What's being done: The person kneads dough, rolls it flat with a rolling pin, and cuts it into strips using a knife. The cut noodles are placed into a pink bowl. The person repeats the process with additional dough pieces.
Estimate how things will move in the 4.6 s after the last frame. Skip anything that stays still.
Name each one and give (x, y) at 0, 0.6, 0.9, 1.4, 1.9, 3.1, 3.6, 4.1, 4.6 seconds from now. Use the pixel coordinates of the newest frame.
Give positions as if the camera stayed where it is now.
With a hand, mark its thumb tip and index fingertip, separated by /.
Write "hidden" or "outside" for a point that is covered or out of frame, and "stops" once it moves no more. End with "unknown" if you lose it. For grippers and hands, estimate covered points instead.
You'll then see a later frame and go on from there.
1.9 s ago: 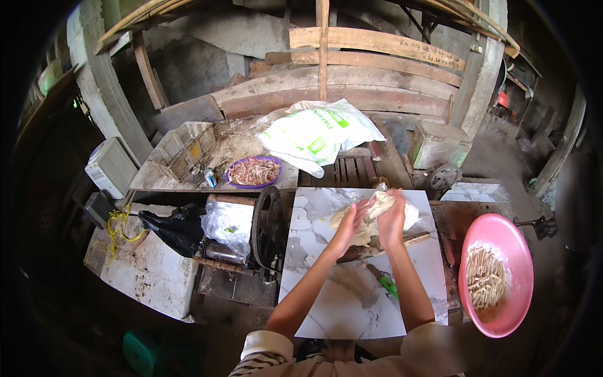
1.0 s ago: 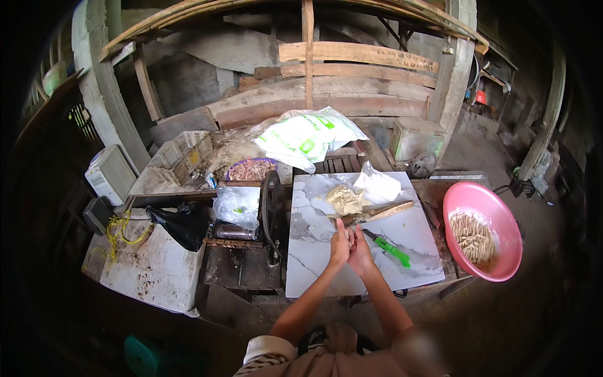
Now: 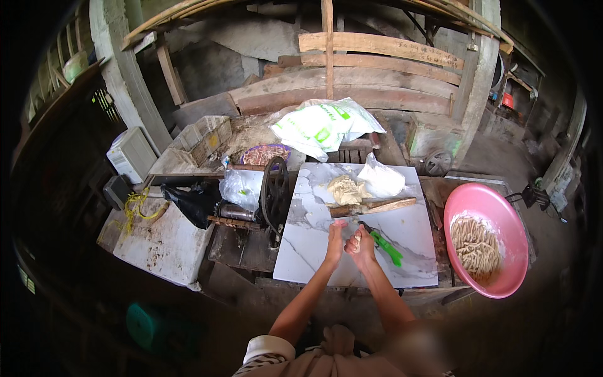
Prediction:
small dough piece: (357, 242) (351, 241) (348, 240) (343, 239) hidden hidden (358, 235) (348, 237) hidden
left hand: (339, 222)/(341, 221) (331, 213)/(340, 221) (323, 211)/(327, 221) (335, 216)/(327, 208) (340, 209)/(346, 208) (311, 216)/(323, 216) (299, 208)/(311, 203) (344, 215)/(356, 221) (339, 218)/(339, 216)
right hand: (361, 224)/(356, 233) (349, 216)/(354, 211) (356, 216)/(348, 216) (353, 220)/(341, 221) (354, 220)/(346, 223) (328, 226)/(330, 218) (365, 215)/(354, 225) (366, 222)/(370, 215) (347, 226)/(344, 214)

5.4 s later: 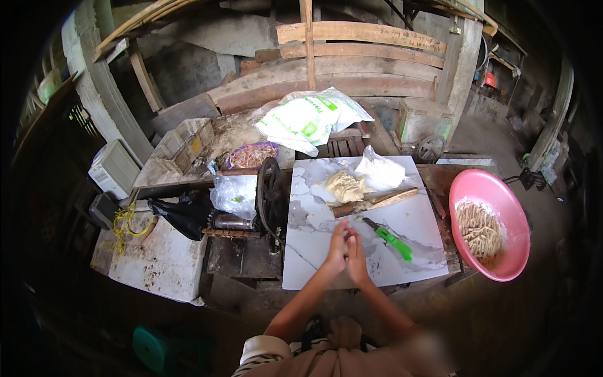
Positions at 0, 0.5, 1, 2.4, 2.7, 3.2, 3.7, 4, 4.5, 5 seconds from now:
wooden rolling pin: (375, 202) (375, 202) (375, 202) (375, 234) (372, 231) (372, 236) (373, 245) (371, 235) (370, 236) (369, 246)
green utility knife: (390, 239) (388, 241) (422, 232) (419, 220) stops
left hand: (332, 223)/(342, 221) (361, 238)/(366, 228) (401, 239)/(404, 223) (339, 226)/(334, 222) (334, 211)/(330, 206) (333, 231)/(323, 217) (333, 245)/(325, 229) (335, 227)/(335, 225) (343, 230)/(336, 236) (328, 228)/(325, 228)
right hand: (346, 238)/(345, 227) (377, 245)/(380, 231) (408, 236)/(413, 222) (354, 226)/(362, 230) (354, 218)/(357, 218) (352, 226)/(353, 215) (351, 243)/(355, 230) (346, 228)/(352, 220) (348, 251)/(349, 233) (342, 235)/(349, 235)

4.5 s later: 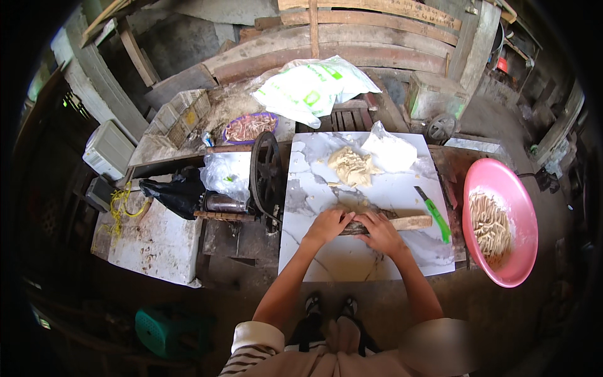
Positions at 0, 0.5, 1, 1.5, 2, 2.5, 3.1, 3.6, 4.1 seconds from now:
wooden rolling pin: (381, 225) (378, 237) (379, 235) (378, 226) (379, 227) (381, 238) (380, 236) (379, 223) (379, 219)
left hand: (351, 215)/(343, 220) (335, 212)/(331, 211) (328, 213)/(328, 212) (323, 197)/(324, 195) (325, 207)/(326, 202) (326, 223)/(329, 223) (323, 226)/(328, 228) (325, 211)/(329, 212) (325, 197)/(329, 198)
right hand: (355, 238)/(358, 219) (349, 221)/(357, 221) (357, 216)/(361, 220) (358, 202)/(361, 208) (370, 206)/(372, 213) (369, 220)/(371, 226) (368, 223)/(371, 226) (367, 205)/(370, 211) (366, 195)/(368, 202)

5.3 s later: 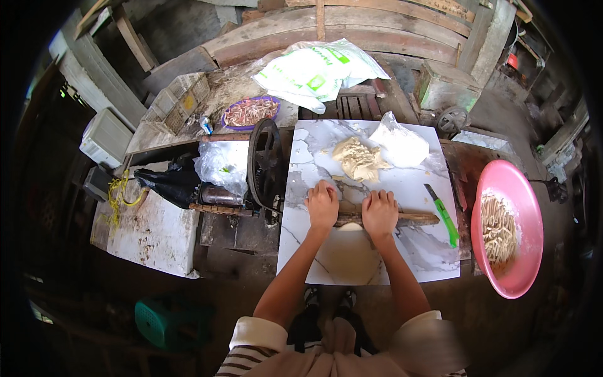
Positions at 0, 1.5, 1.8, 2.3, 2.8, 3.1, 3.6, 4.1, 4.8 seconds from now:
small dough piece: (351, 227) (351, 227) (351, 227) (351, 227) (351, 227) (351, 227) (359, 232) stops
wooden rolling pin: (384, 218) (385, 226) (385, 222) (387, 216) (386, 228) (386, 212) (387, 233) stops
left hand: (331, 192)/(331, 191) (332, 203)/(321, 184) (332, 201)/(320, 183) (328, 188)/(315, 172) (329, 210)/(320, 194) (330, 180)/(323, 165) (348, 230)/(348, 217) (353, 225)/(350, 218) (359, 229)/(355, 221)
right hand: (370, 198)/(373, 200) (371, 211)/(379, 193) (369, 207)/(380, 189) (370, 193)/(384, 176) (372, 218)/(385, 199) (372, 186)/(390, 170) (363, 239)/(374, 216) (367, 245)/(369, 226) (371, 247)/(369, 231)

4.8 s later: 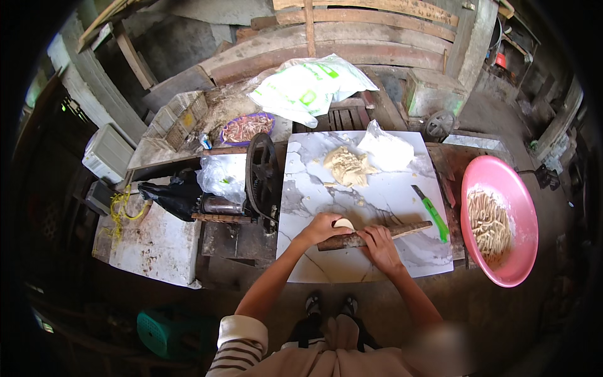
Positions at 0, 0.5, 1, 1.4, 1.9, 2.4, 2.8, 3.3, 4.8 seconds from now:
small dough piece: (344, 224) (344, 224) (347, 227) (346, 229) (339, 225) (331, 229) (337, 230) stops
wooden rolling pin: (376, 236) (377, 235) (382, 237) (381, 239) (380, 240) (391, 226) (387, 225) (387, 224) (380, 228)
left hand: (350, 231)/(346, 224) (348, 233)/(348, 224) (350, 230)/(349, 222) (349, 236)/(351, 222) (338, 233)/(339, 217) (351, 257)/(345, 229) (332, 229)/(325, 220) (336, 224)/(325, 216) (338, 248)/(333, 235)
right hand: (363, 248)/(360, 232) (366, 246)/(361, 235) (369, 250)/(364, 240) (369, 251)/(365, 242) (369, 250)/(367, 239) (380, 232)/(382, 216) (374, 230)/(379, 213) (374, 228)/(378, 211) (365, 233)/(369, 217)

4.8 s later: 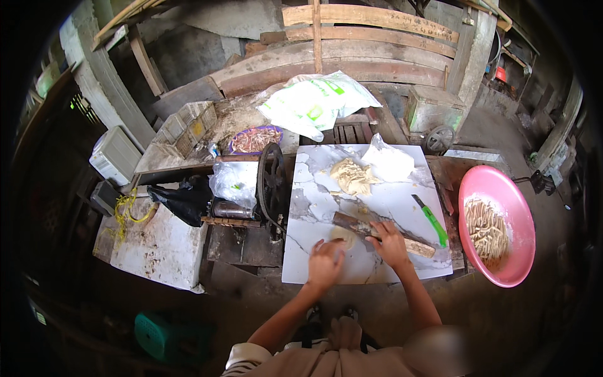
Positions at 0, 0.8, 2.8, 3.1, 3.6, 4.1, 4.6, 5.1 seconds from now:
wooden rolling pin: (383, 235) (379, 246) (378, 232) (379, 239) (377, 226) (376, 223) (377, 224) (378, 231)
left hand: (343, 253)/(339, 241) (334, 229)/(324, 210) (328, 224)/(316, 202) (328, 234)/(317, 211) (326, 220)/(314, 197) (325, 209)/(315, 188) (325, 216)/(320, 195) (326, 226)/(311, 205)
right hand: (369, 239)/(372, 224) (359, 229)/(367, 213) (361, 221)/(372, 202) (356, 230)/(369, 211) (353, 211)/(367, 193) (355, 204)/(365, 187) (355, 215)/(363, 195) (356, 227)/(365, 205)

